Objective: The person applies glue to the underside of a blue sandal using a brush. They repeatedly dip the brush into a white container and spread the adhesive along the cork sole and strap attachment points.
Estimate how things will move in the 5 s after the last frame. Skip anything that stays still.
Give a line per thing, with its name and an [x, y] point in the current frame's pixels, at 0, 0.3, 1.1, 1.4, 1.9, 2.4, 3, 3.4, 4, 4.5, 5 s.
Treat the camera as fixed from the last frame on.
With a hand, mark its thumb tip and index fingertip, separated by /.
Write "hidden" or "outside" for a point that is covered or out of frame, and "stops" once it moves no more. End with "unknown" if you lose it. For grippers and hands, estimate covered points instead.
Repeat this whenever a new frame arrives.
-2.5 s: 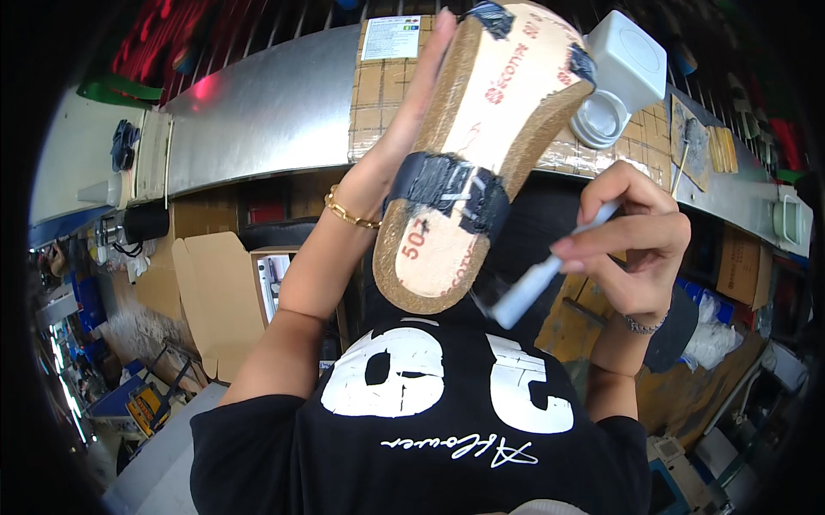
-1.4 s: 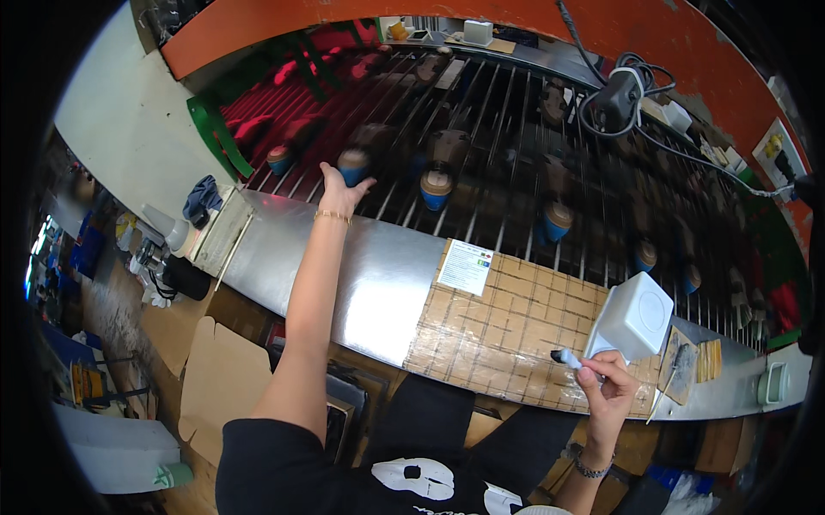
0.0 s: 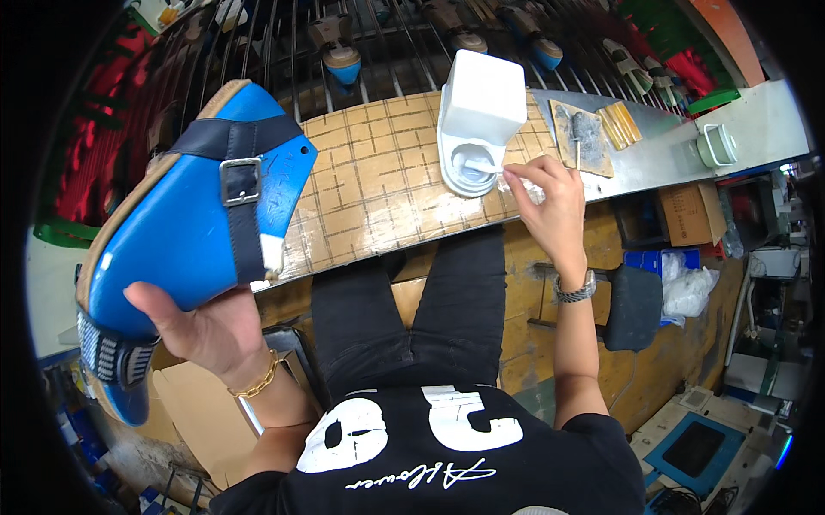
pale blue glue brush: [492, 169] [499, 171] [467, 159] [474, 194] [477, 222] [455, 243] [439, 204] [461, 257] [440, 363] [431, 303] [428, 304]
cork-soled sandal on blue last: [193, 232] [271, 280] [428, 253] [428, 254] [426, 258] [393, 239] [401, 241] [393, 247] [386, 254] [362, 234] [376, 240]
left hand: [155, 279]/[162, 215] [321, 239]/[240, 202] [399, 259]/[362, 219] [384, 265]/[359, 218] [377, 267]/[353, 221] [371, 242]/[346, 192] [347, 239]/[321, 196] [378, 250]/[351, 189] [281, 230]/[240, 179] [338, 202]/[241, 169] [346, 208]/[254, 167]
right hand: [514, 172]/[516, 164] [515, 173]/[512, 176] [506, 174]/[500, 145] [512, 192]/[502, 170] [513, 215]/[497, 198] [481, 239]/[475, 213] [481, 211]/[473, 189] [486, 251]/[473, 230] [465, 355]/[459, 338] [451, 299]/[444, 274] [453, 301]/[443, 288]

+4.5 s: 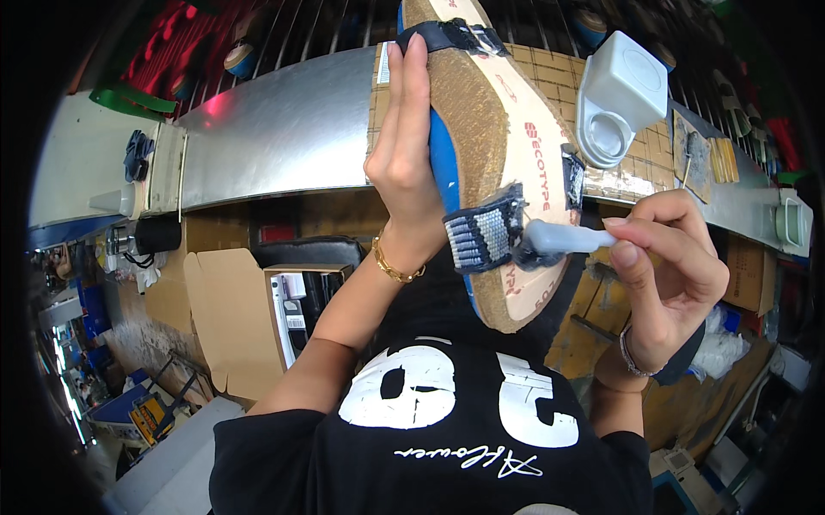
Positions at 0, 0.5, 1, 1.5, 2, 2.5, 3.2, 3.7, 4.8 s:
pale blue glue brush: [583, 239] [583, 239] [553, 266] [522, 303] [546, 313] [563, 267] [547, 199] [563, 159] [627, 148]
cork-soled sandal on blue last: [496, 157] [507, 169] [498, 158] [472, 162] [464, 183] [436, 188] [488, 161] [487, 162] [444, 168]
left hand: [489, 114]/[409, 37] [496, 123]/[421, 42] [488, 123]/[409, 40] [462, 125]/[435, 52] [471, 121]/[439, 50] [438, 107]/[460, 69] [471, 115]/[420, 41] [477, 114]/[409, 40] [365, 107]/[447, 100]
right hand: [600, 242]/[610, 213] [603, 245]/[611, 224] [578, 280]/[585, 263] [556, 294]/[549, 284] [571, 287]/[576, 270] [577, 266]/[587, 242] [577, 211]/[584, 184] [585, 187]/[598, 159] [642, 159]/[637, 158]

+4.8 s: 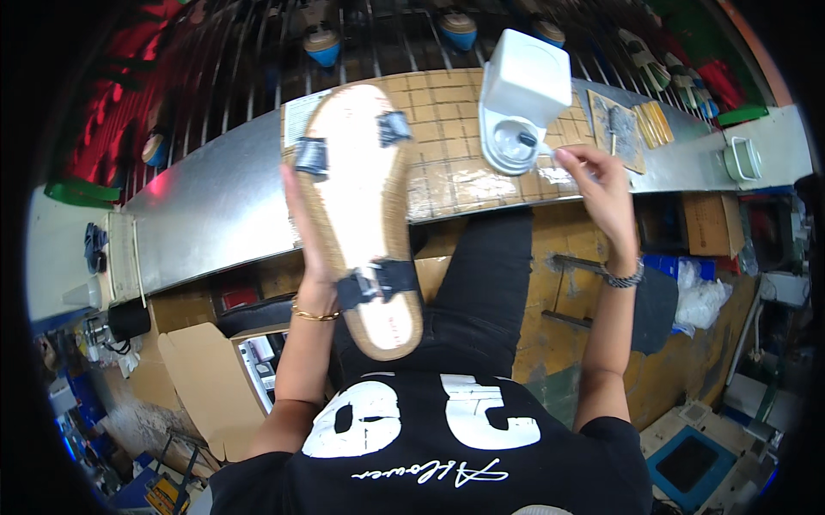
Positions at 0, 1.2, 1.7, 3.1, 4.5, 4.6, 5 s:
pale blue glue brush: [544, 148] [489, 209] [452, 165] [457, 262] [460, 254] [445, 319] [444, 332]
cork-soled sandal on blue last: [361, 216] [413, 248] [362, 237] [365, 256] [326, 221] [326, 218] [349, 230]
left hand: [275, 178]/[354, 148] [320, 187]/[451, 158] [301, 181]/[413, 130] [256, 155]/[386, 116] [192, 210]/[238, 129] [201, 180]/[259, 117] [269, 132]/[358, 106]
right hand: [561, 156]/[558, 155] [513, 186]/[506, 161] [483, 183]/[490, 153] [486, 250]/[468, 230] [482, 276]/[469, 254] [478, 298]/[461, 276] [479, 303]/[451, 302]

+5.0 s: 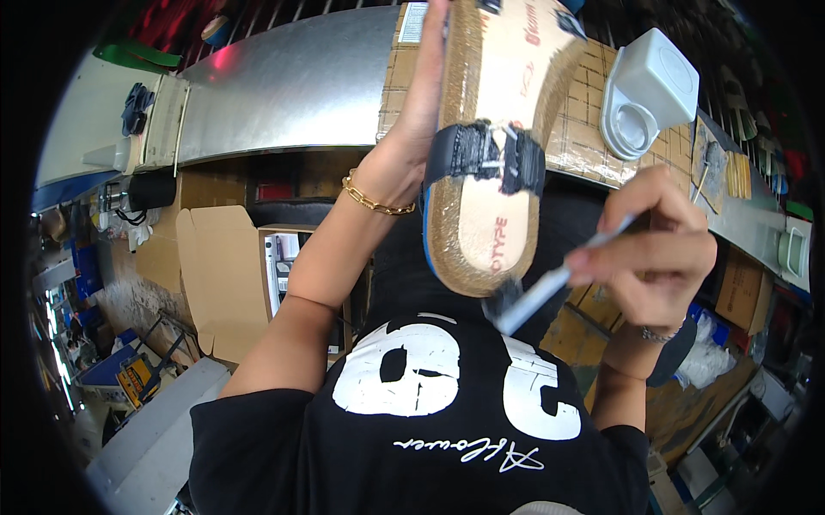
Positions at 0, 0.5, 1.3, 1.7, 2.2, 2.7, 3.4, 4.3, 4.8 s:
pale blue glue brush: [554, 281] [568, 283] [613, 100] [576, 101] [558, 121] [652, 146] [647, 152] [682, 128] [669, 174]
cork-soled sandal on blue last: [496, 129] [518, 153] [370, 53] outside outside stops
cork-soled sandal on blue last: outside outside outside outside outside [385, 8] [438, 134] [577, 174] [574, 176]
left hand: [421, 2]/[512, 23] [458, 0]/[555, 39] [297, 28]/[372, 12] outside outside [270, 48]/[373, 11] [509, 130]/[413, 28] [524, 139]/[484, 62] [537, 144]/[497, 62]
right hand: [596, 263]/[583, 251] [590, 255]/[590, 242] [621, 109]/[624, 86] [578, 117]/[577, 99] [591, 139]/[590, 113] [666, 167]/[670, 159] [660, 163]/[652, 162] [705, 152]/[722, 129] [697, 187]/[703, 162]

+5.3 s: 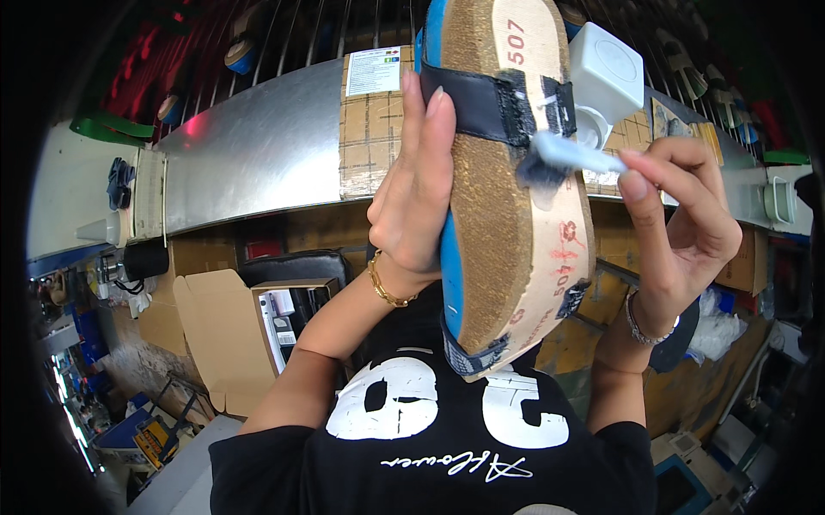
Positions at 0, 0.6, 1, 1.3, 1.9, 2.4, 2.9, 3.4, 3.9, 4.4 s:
pale blue glue brush: [586, 158] [603, 177] [594, 235] [572, 278] [557, 272] [546, 193] [549, 197] [557, 287] [503, 247] [501, 284]
cork-soled sandal on blue last: [503, 187] [510, 200] [504, 201] [505, 206] [504, 224] [477, 174] [463, 178] [467, 196] [457, 161] [432, 179]
left hand: [487, 167]/[431, 93] [489, 169]/[420, 93] [517, 180]/[482, 85] [495, 155]/[435, 69] [503, 157]/[446, 62] [471, 125]/[397, 50] [475, 137]/[390, 52] [467, 131]/[384, 49] [444, 123]/[376, 59] [443, 137]/[403, 72]
right hand: [621, 177]/[625, 147] [625, 182]/[633, 154] [610, 235]/[620, 206] [595, 273]/[603, 254] [598, 275]/[590, 236] [582, 186]/[580, 167] [569, 206]/[585, 180] [574, 258]/[578, 239] [530, 284]/[513, 272] [542, 272]/[526, 261]

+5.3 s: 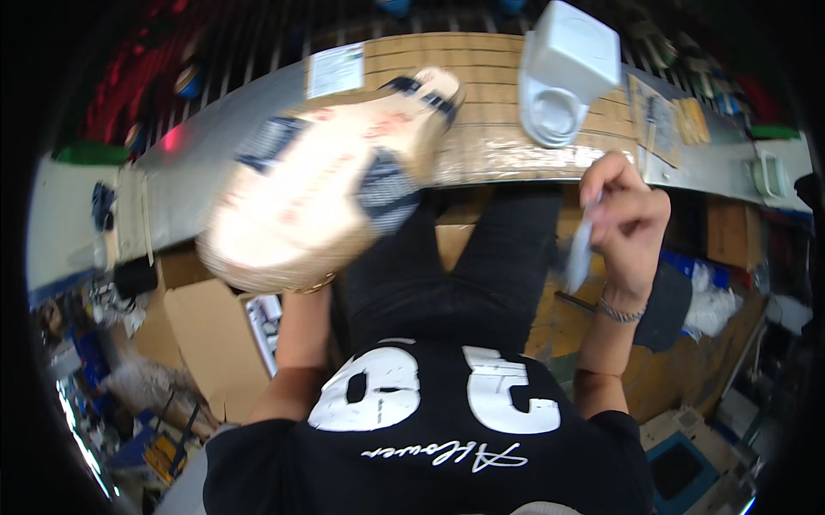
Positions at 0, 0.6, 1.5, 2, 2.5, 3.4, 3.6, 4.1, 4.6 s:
pale blue glue brush: [583, 242] [582, 130] [538, 115] [568, 158] [556, 207] [542, 119] [535, 111] [527, 150] [502, 233]
cork-soled sandal on blue last: [333, 183] [351, 175] [484, 181] [488, 191] [481, 196] [456, 177] [460, 180] [460, 200] hidden
left hand: [377, 179]/[325, 105] [277, 127]/[395, 89] [390, 150]/[503, 150] [403, 188]/[502, 172] [371, 141]/[507, 133] [333, 120]/[487, 112] [337, 109]/[483, 94] [321, 89]/[489, 86] unknown
right hand: [572, 217]/[578, 193] [595, 134]/[594, 135] [576, 134]/[585, 103] [596, 161]/[605, 134] [596, 167]/[594, 139] [587, 150]/[599, 118] [571, 127]/[577, 95] [553, 152]/[549, 125] [539, 226]/[522, 201]

